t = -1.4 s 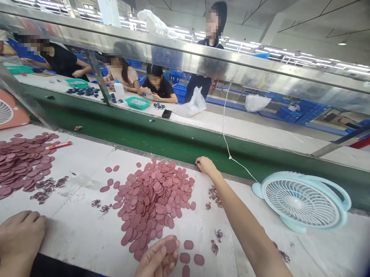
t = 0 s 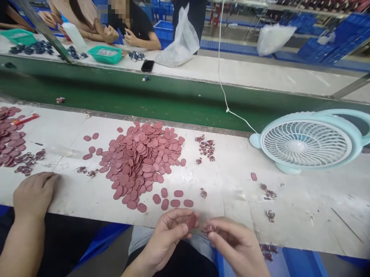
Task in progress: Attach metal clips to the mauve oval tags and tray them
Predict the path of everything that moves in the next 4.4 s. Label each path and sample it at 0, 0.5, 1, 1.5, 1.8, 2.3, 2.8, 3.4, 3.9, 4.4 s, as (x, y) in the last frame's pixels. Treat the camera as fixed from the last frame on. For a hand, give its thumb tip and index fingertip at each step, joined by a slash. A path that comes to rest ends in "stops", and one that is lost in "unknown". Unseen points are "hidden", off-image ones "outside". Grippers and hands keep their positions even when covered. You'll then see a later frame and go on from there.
translucent glue bottle: (246, 195) (246, 195) (246, 195) (246, 195) (246, 195) (246, 195) (246, 195) (246, 195) (261, 209) (258, 248)
mauve oval tag: (191, 221) (203, 227) (204, 223) (204, 220) (235, 231) outside (284, 259) hidden hidden hidden
mauve oval tag: (179, 193) (179, 193) (179, 193) (179, 193) (179, 193) (177, 195) (176, 197) (183, 211) (206, 225) (212, 228)
small metal clip: (207, 229) (207, 225) (208, 220) (208, 218) (241, 228) hidden hidden hidden hidden hidden
left hand: (189, 225)/(192, 212) (202, 230)/(200, 228) (202, 226)/(201, 233) (202, 223)/(203, 230) (187, 209)/(191, 204) (182, 197)/(183, 191) (180, 196)/(179, 190) (186, 208)/(186, 201) (205, 226)/(207, 216) (211, 235)/(210, 221)
right hand: (211, 228)/(206, 219) (208, 230)/(200, 222) (208, 225)/(202, 219) (208, 223)/(204, 217) (246, 233)/(242, 225) (306, 272)/(305, 272) (280, 250)/(284, 249) (309, 255)/(286, 244) (271, 207)/(254, 201) (232, 239)/(233, 228)

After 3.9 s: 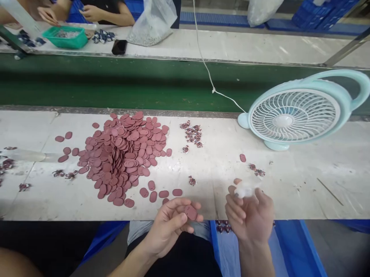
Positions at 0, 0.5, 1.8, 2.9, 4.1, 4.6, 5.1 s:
translucent glue bottle: (246, 189) (241, 229) hidden (238, 182) stops
mauve oval tag: (190, 212) (195, 215) (191, 216) (174, 207) (185, 212) (194, 209) (278, 233)
small metal clip: (192, 181) (192, 181) (192, 181) (195, 197) (191, 209) (201, 209) (286, 236)
left hand: (188, 214)/(190, 204) (192, 222)/(192, 209) (189, 223)/(189, 209) (170, 209)/(172, 202) (183, 219)/(184, 221) (186, 226)/(185, 211) (175, 197)/(182, 193)
right hand: (255, 186)/(238, 182) (214, 224)/(215, 212) unknown

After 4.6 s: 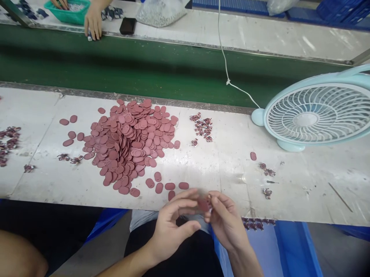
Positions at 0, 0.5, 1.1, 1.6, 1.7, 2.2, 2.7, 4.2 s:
translucent glue bottle: (247, 180) (247, 180) (247, 180) (247, 180) (247, 180) (247, 180) (247, 180) (242, 220)
mauve oval tag: (203, 204) (284, 234) (272, 232) hidden hidden hidden hidden hidden
mauve oval tag: (184, 185) (187, 184) (184, 191) (175, 187) (172, 186) (157, 194) (165, 191) (193, 207)
small metal clip: (209, 205) (294, 237) hidden hidden hidden hidden hidden hidden
bunch of metal clips: (203, 134) (203, 134) (203, 134) (203, 134) (203, 134) (202, 130) (205, 167) (205, 167)
left hand: (195, 220)/(195, 206) (182, 190)/(189, 187) (182, 187)/(183, 179) unknown
right hand: (215, 199)/(210, 198) (295, 241)/(292, 232) (269, 229)/(271, 228) (283, 227)/(285, 230) (298, 231)/(293, 233) (192, 144)/(195, 131) (225, 190)/(220, 179) (221, 220)/(219, 201)

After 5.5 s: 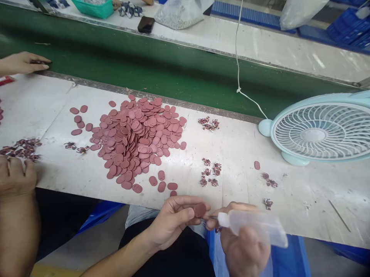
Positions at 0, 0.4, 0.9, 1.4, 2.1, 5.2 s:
translucent glue bottle: (254, 226) (253, 187) stops
mauve oval tag: (199, 209) (194, 204) (190, 203) (203, 211) (202, 208) hidden
mauve oval tag: (173, 194) (173, 194) (173, 194) (173, 194) (173, 194) (192, 209)
small metal clip: (213, 182) (213, 182) (214, 183) (208, 211) (206, 206) hidden
left hand: (196, 210)/(202, 200) (190, 204)/(196, 195) (186, 202)/(193, 195) (197, 215)/(201, 203) (200, 210)/(199, 216) (190, 208)/(192, 199)
right hand: (255, 220)/(241, 207) (269, 188)/(257, 179) (218, 187)/(212, 181) (207, 216)/(206, 214) (206, 214)/(205, 210) outside

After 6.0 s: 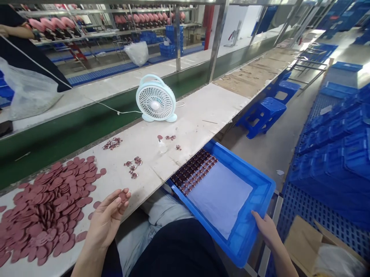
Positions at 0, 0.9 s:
right hand: (252, 210)/(251, 209) (260, 211)/(259, 210)

